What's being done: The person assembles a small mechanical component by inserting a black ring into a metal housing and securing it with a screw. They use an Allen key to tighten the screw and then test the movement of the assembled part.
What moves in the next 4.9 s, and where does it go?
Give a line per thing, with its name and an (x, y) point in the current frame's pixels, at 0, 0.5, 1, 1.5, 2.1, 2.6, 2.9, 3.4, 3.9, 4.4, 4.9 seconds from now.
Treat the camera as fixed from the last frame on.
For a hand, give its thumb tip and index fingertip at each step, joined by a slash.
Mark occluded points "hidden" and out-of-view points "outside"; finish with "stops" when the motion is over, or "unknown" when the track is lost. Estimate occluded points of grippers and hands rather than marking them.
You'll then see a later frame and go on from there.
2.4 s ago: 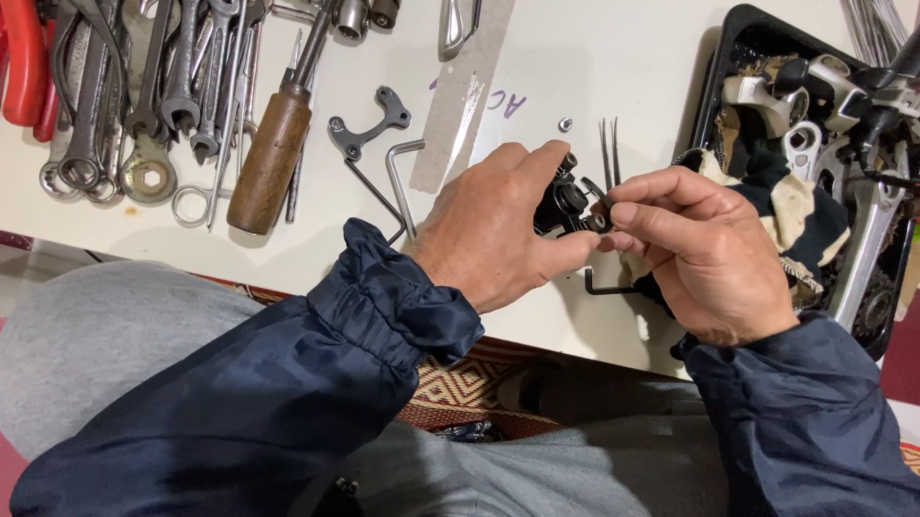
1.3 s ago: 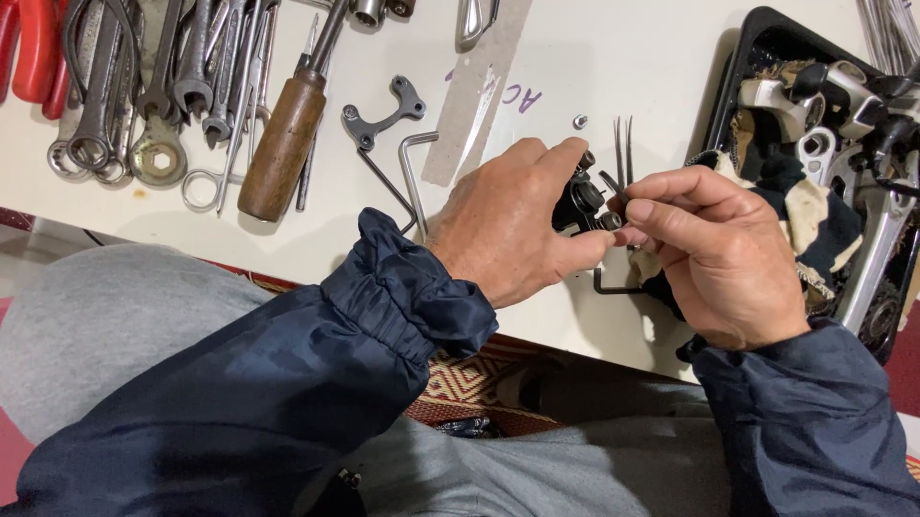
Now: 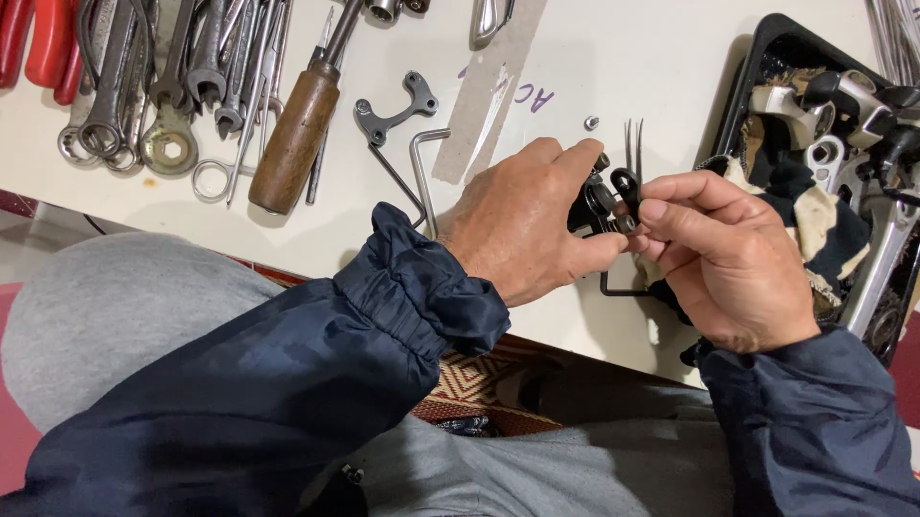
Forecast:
black ring-ended lever arm: (628, 191) (633, 189) (636, 195) (628, 195) (623, 196) (621, 198) (613, 199) (602, 202) (600, 210) (605, 212) (601, 218)
left hand: (607, 240)/(594, 161) (625, 242)/(592, 161) (624, 245)/(593, 157) (612, 243)/(592, 169) (607, 240)/(586, 177) (608, 241)/(584, 178) (591, 236)/(586, 160) (575, 235)/(574, 168) (576, 242)/(575, 178) (578, 240)/(594, 172) (576, 248)/(587, 181)
right hand: (658, 209)/(652, 194) (670, 203)/(648, 187) (675, 212)/(649, 194) (664, 207)/(645, 195) (659, 210)/(646, 192) (652, 212)/(643, 194) (638, 223)/(632, 197) (618, 232)/(614, 194) (623, 241)/(612, 203) (628, 242)/(622, 204) (629, 251)/(617, 219)

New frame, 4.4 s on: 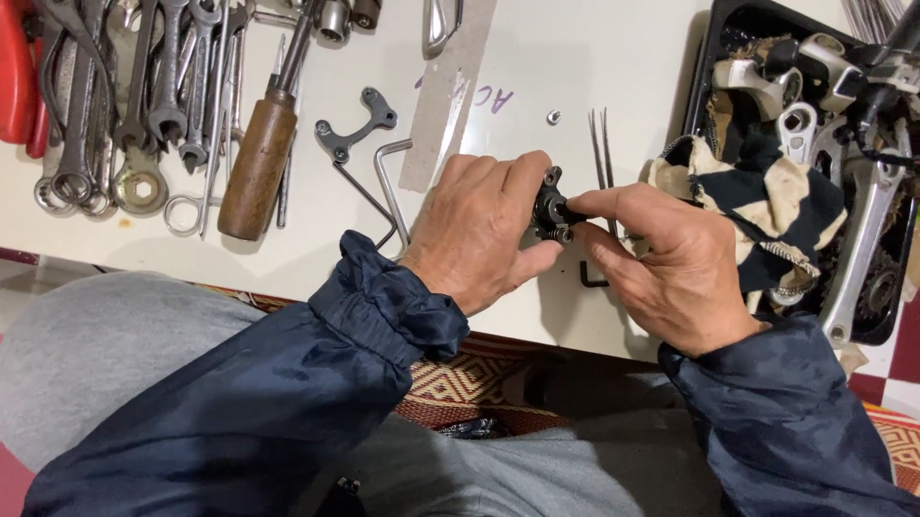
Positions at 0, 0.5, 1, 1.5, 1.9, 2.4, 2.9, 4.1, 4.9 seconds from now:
black ring-ended lever arm: (562, 211) (559, 217) (558, 219) (557, 221) (555, 223) stops
left hand: (542, 241)/(544, 174) (542, 249)/(543, 183) (526, 244)/(546, 181) (536, 215)/(546, 182) (538, 214)/(547, 187) (540, 216)/(549, 196) (529, 244)/(551, 201) (532, 239)/(549, 218) (522, 241)/(539, 196)
right hand: (588, 238)/(576, 202) (590, 247)/(574, 217) (588, 246)/(572, 218) (582, 248)/(569, 219) (577, 248)/(563, 225) (578, 235)/(570, 225) (581, 234)/(568, 221) (578, 232)/(564, 220) (574, 228)/(557, 223)

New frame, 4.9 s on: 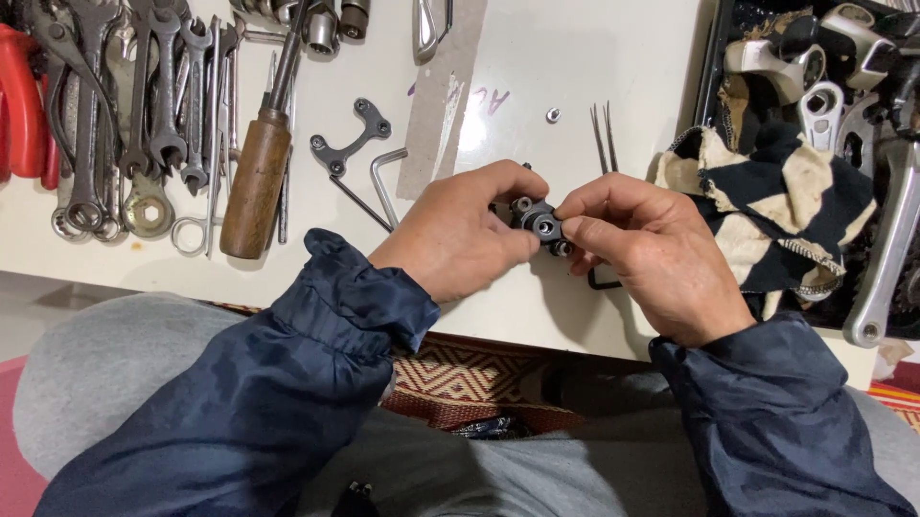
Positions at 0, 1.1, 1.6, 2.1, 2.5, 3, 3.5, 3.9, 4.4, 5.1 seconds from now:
left hand: (520, 248)/(538, 199) (528, 238)/(539, 210) (527, 238)/(540, 218) (529, 235)/(539, 218) (527, 232)/(541, 216) (526, 235)/(539, 219) (528, 232)/(540, 216) (526, 232)/(536, 202) (527, 220)/(529, 166) (539, 217)/(554, 191)
right hand: (575, 230)/(557, 226) (574, 230)/(555, 226) (573, 231)/(554, 225) (565, 228)/(564, 231) (562, 231)/(567, 241) (561, 230)/(565, 238) (559, 231)/(570, 234) (558, 224)/(565, 235) (559, 216)/(567, 232) (549, 216)/(560, 233)

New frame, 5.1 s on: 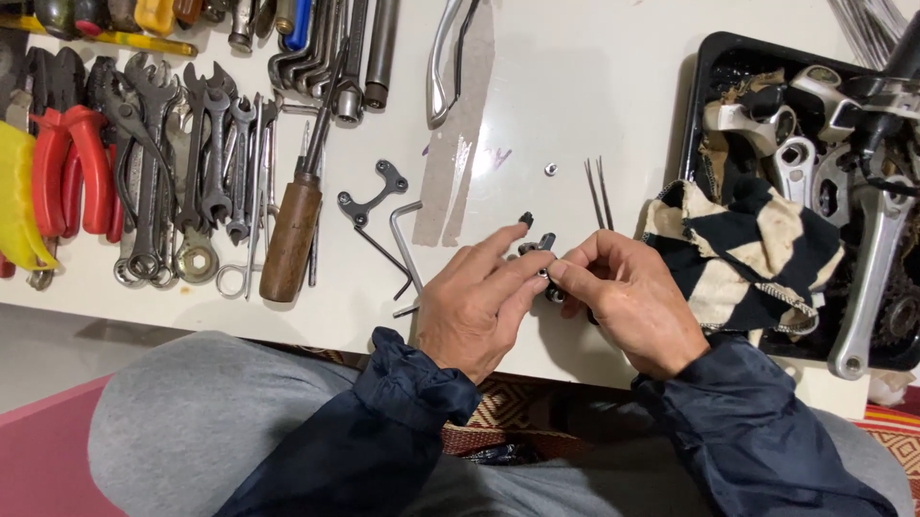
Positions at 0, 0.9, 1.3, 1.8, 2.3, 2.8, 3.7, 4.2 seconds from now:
left hand: (540, 276)/(553, 253) (544, 292)/(548, 237) (489, 248)/(479, 207) (544, 283)/(546, 236) (545, 288)/(556, 261) (543, 283)/(552, 261) (545, 281)/(550, 258) (538, 283)/(543, 257)
right hand: (549, 269)/(559, 282) (546, 269)/(562, 283) (551, 270)/(562, 284) (548, 269)/(562, 283) (553, 271)/(574, 270) (555, 276)/(562, 268) (577, 186)/(584, 168) (559, 175)/(561, 164)

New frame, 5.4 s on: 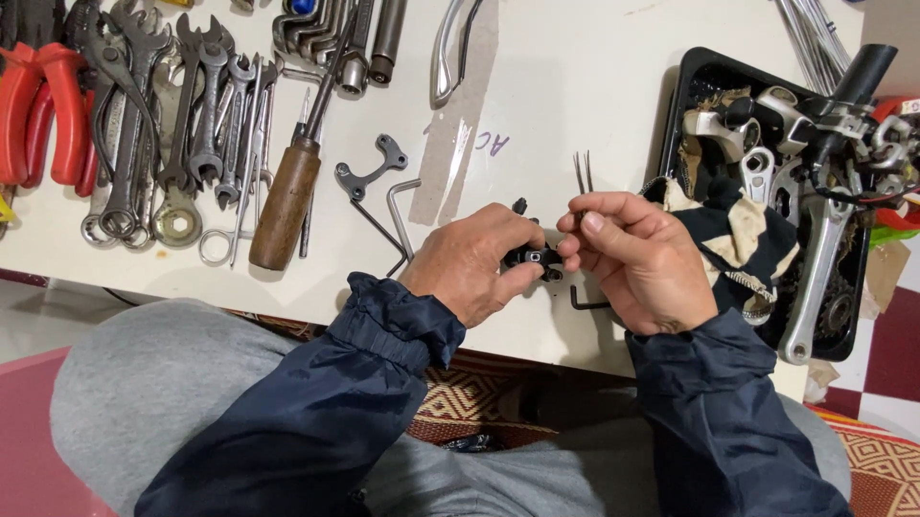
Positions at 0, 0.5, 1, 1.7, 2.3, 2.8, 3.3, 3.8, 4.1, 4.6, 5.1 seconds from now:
small screw: (578, 220) (602, 236) (597, 237) (559, 250) (535, 254) (543, 253) (530, 254) (529, 254) (526, 253) (529, 254) (535, 256)
right hand: (586, 215)/(576, 200) (619, 236)/(584, 213) (617, 235)/(597, 219) (570, 261)/(569, 247) (544, 259)/(536, 253) (559, 256)/(556, 248) (545, 256)/(555, 257) (544, 257)/(554, 256) (543, 250)/(549, 256) (584, 259)/(585, 252) (580, 312)/(579, 302)

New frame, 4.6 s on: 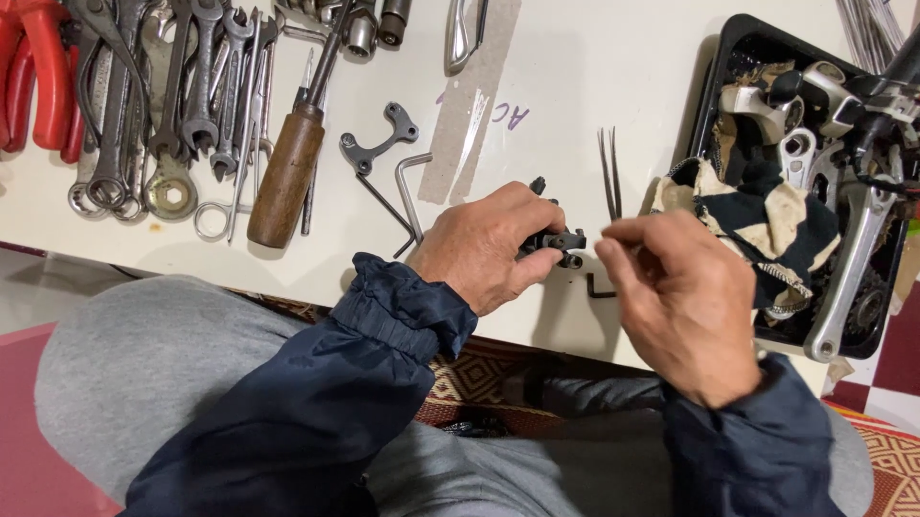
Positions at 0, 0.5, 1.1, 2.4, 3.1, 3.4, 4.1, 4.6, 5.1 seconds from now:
short black Allen key: (602, 294) (597, 292) (614, 264) (595, 244) (590, 244) (590, 241) (633, 207) (528, 140) (507, 129)
left hand: (544, 255)/(552, 232) (555, 251)/(559, 229) (553, 253)/(561, 230) (545, 258)/(553, 235) (544, 255)/(552, 237) (545, 257)/(552, 235) (546, 254)/(552, 235) (539, 250)/(546, 225) (531, 219)/(527, 204)
right hand: (608, 246)/(610, 239) (596, 301)/(596, 291) (613, 276)/(609, 248) (613, 260)/(623, 215) (616, 258)/(616, 220) (612, 248)/(622, 215) (652, 207)/(676, 166) (549, 148)/(542, 129) (369, 212)/(397, 197)

